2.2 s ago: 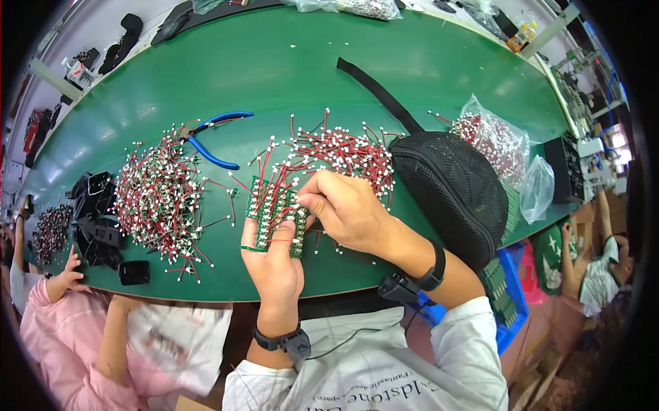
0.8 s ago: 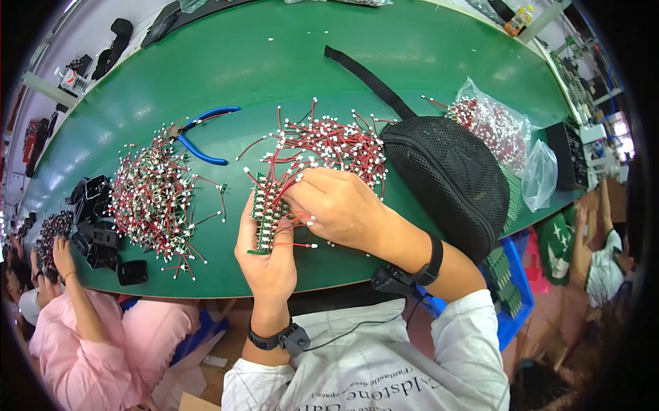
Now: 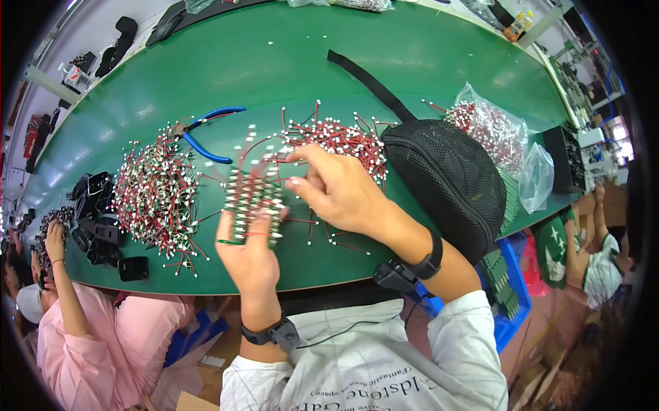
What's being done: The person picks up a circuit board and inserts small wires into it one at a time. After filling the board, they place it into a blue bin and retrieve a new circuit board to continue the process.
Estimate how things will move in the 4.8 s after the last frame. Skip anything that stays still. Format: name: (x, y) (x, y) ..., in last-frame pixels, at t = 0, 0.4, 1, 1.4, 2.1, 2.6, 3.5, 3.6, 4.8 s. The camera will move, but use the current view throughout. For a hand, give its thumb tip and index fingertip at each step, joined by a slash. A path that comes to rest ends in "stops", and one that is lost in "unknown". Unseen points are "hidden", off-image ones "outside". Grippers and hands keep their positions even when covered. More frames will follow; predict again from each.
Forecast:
green circuit board panel: (252, 209) (223, 217) (252, 212) (262, 215) (260, 216) (265, 220) (236, 230) (237, 231) (264, 233)
red wire with white plugs: (299, 221) (299, 221) (278, 207) (285, 216) (281, 219) (283, 219) hidden hidden hidden
red wire with white plugs: (350, 248) hidden hidden hidden hidden hidden (336, 238) (336, 238) (285, 228)
left hand: (263, 208)/(251, 186) (236, 213)/(224, 197) (269, 217)/(254, 196) (282, 221)/(260, 194) (279, 225)/(264, 199) (282, 227)/(262, 197) (247, 232)/(238, 217) (247, 233)/(239, 218) (278, 236)/(254, 208)
right hand: (302, 179)/(305, 175) (299, 214)/(291, 199) (282, 207)/(283, 196) (287, 211)/(288, 200) (288, 216)/(288, 206) (289, 217)/(288, 208) (348, 233)/(344, 230) (346, 233)/(344, 229) (293, 230)/(295, 225)

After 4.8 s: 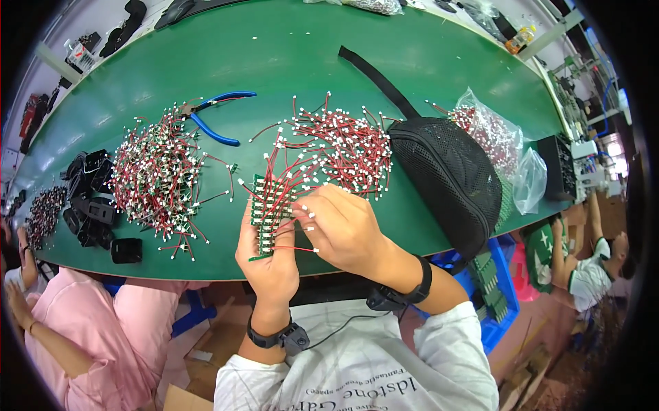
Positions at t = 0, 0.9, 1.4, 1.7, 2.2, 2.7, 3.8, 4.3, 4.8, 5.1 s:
green circuit board panel: (271, 216) (274, 219) (272, 219) (278, 223) (247, 219) (267, 222) (284, 231) (245, 227) (262, 218) (270, 205)
red wire with white plugs: (298, 209) (302, 222) (301, 223) (307, 226) hidden hidden hidden hidden hidden hidden
red wire with white plugs: hidden hidden hidden hidden (334, 216) (294, 225) (311, 236) hidden hidden hidden
red wire with white plugs: hidden hidden hidden hidden hidden hidden hidden (353, 202) (349, 193) (325, 201)
left hand: (285, 220)/(262, 191) (287, 229)/(267, 190) (289, 228)/(267, 190) (292, 229)/(273, 192) (258, 222)/(246, 201) (283, 231)/(272, 211) (295, 249)/(278, 202) (260, 238)/(236, 211) (278, 234)/(252, 204) (289, 214)/(267, 191)
right hand: (302, 214)/(305, 208) (296, 220)/(301, 214) (296, 219)/(297, 213) (298, 220)/(306, 217) (348, 237)/(348, 227) (305, 231)/(307, 224) (307, 234)/(310, 225) (367, 208)/(359, 197) (351, 189)/(352, 182) (337, 205)/(334, 197)

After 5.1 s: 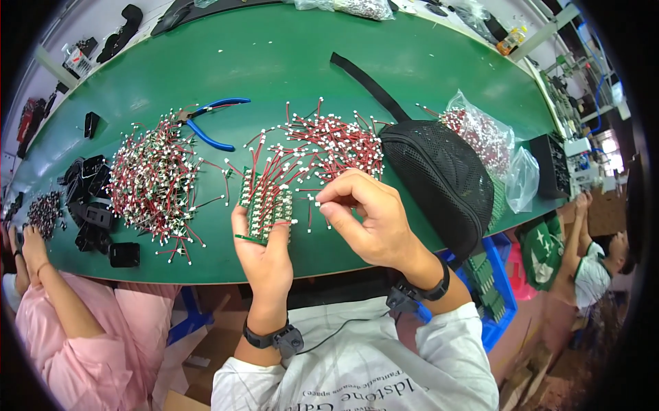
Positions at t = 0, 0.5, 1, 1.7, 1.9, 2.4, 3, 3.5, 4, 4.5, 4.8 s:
green circuit board panel: (265, 208) (280, 208) (279, 213) (282, 216) (279, 216) (235, 222) (252, 213) (254, 211) (262, 215) (265, 219) (271, 221)
red wire with white plugs: (317, 202) (307, 211) (306, 221) (305, 223) (306, 226) hidden hidden hidden hidden hidden hidden
red wire with white plugs: hidden hidden hidden hidden hidden (326, 223) (282, 227) (278, 227) (289, 221) (291, 226) (295, 231)
left hand: (283, 216)/(261, 194) (302, 224)/(293, 199) (301, 234)/(289, 201) (297, 237)/(291, 207) (296, 237)/(289, 208) (253, 238)/(236, 211) (269, 223)/(260, 205) (273, 221)/(264, 204) (284, 235)/(262, 197) (279, 240)/(262, 200) (281, 245)/(267, 206)
right hand: (329, 206)/(326, 198) (303, 219)/(306, 212) (303, 230)/(305, 219) (303, 229)/(305, 223) (306, 223)/(307, 216) (334, 224)/(328, 217) (293, 228)/(287, 222) (287, 228)/(279, 222) (281, 234)/(280, 224) (285, 237)/(283, 230) (288, 242)/(286, 235)

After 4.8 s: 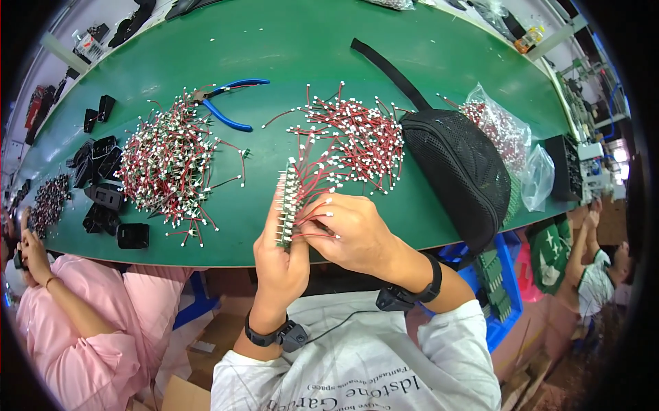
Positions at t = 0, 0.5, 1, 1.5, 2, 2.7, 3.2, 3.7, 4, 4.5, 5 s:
green circuit board panel: (288, 206) (245, 226) (215, 239) (218, 231) (233, 195) (258, 183) (267, 182) (260, 182) (265, 184) (202, 203) (173, 229)
red wire with white plugs: hidden (294, 145) (244, 181) (249, 146) (281, 186) (287, 197) (294, 194) (293, 197) (294, 198) hidden hidden
left hand: (298, 230)/(285, 189) (260, 244)/(246, 217) (225, 252)/(207, 226) (232, 240)/(214, 216) (250, 207)/(233, 184) (278, 201)/(251, 174) (277, 211)/(257, 170) (276, 205)/(254, 172) (275, 211)/(258, 175) (221, 219)/(209, 204) (196, 237)/(177, 220)
right hand: (306, 227)/(305, 220) (293, 207)/(291, 198) (251, 181)/(245, 174) (256, 145)/(252, 143) (286, 187)/(280, 179) (279, 206)/(276, 198) (284, 208)/(285, 202) (280, 203)/(281, 196) (279, 207)/(281, 198) (278, 121)/(272, 113) (272, 112)/(275, 107)

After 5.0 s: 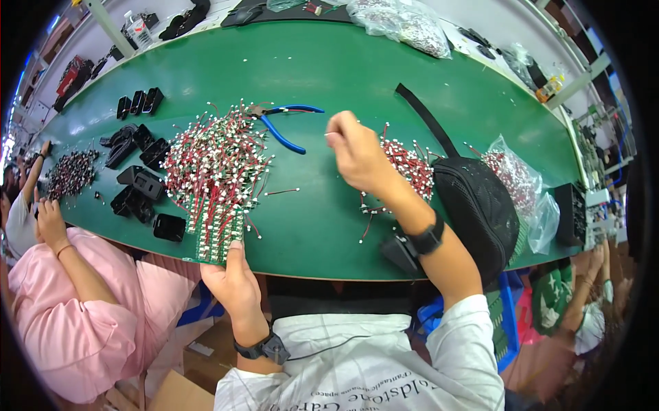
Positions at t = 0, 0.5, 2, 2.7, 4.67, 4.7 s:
green circuit board panel: (217, 228) (276, 199) (313, 197) (315, 200) stops
red wire with white plugs: (331, 134) (333, 205) (337, 209) (344, 221) hidden hidden
red wire with white plugs: (282, 191) (282, 191) (282, 191) (282, 191) (353, 230) (354, 229)
left hand: (239, 240)/(222, 221) (295, 213)/(282, 196) (331, 214)/(309, 188) (318, 230)/(306, 190) (334, 218)/(314, 190) (335, 218)/(314, 189)
right hand: (329, 140)/(332, 136) (346, 205)/(330, 198) (331, 221)/(330, 212) (328, 226)/(330, 220) (364, 230)/(351, 212) (364, 230)/(353, 215)

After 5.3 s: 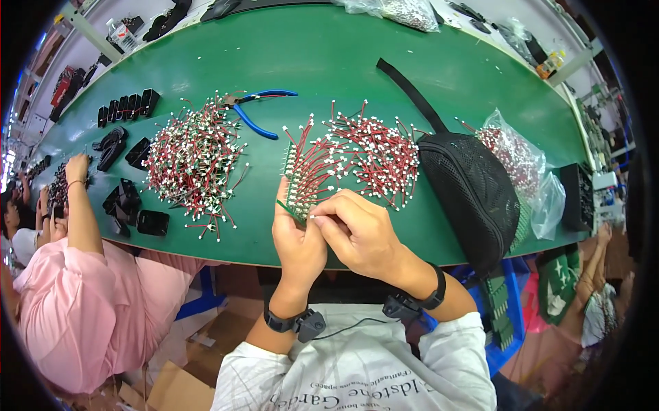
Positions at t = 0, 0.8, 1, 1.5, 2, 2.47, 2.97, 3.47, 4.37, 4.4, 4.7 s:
green circuit board panel: (300, 183) (310, 186) (311, 190) (243, 203) (244, 200) (247, 199) (322, 173) (331, 179) (328, 190) stops
red wire with white plugs: (313, 215) (330, 206) (332, 213) hidden hidden hidden hidden hidden hidden hidden hidden
red wire with white plugs: hidden hidden hidden hidden (407, 168) (429, 135) (405, 160) (364, 178) (369, 177) stops
left hand: (316, 205)/(288, 174) (322, 214)/(299, 176) (319, 217)/(299, 181) (261, 222)/(251, 205) (259, 221)/(248, 200) (264, 220)/(252, 201) (330, 196)/(321, 173) (341, 203)/(333, 171) (341, 214)/(328, 182) (341, 214)/(327, 182) (342, 216)/(326, 177)
right hand: (320, 220)/(320, 213) (320, 226)/(325, 221) (321, 227)/(325, 222) (364, 210)/(368, 191) (400, 169)/(407, 165) (431, 142)/(419, 142) (411, 160)/(403, 162) (364, 193)/(364, 187) (370, 186)/(371, 177) (369, 187)/(370, 178) (367, 190)/(369, 183)

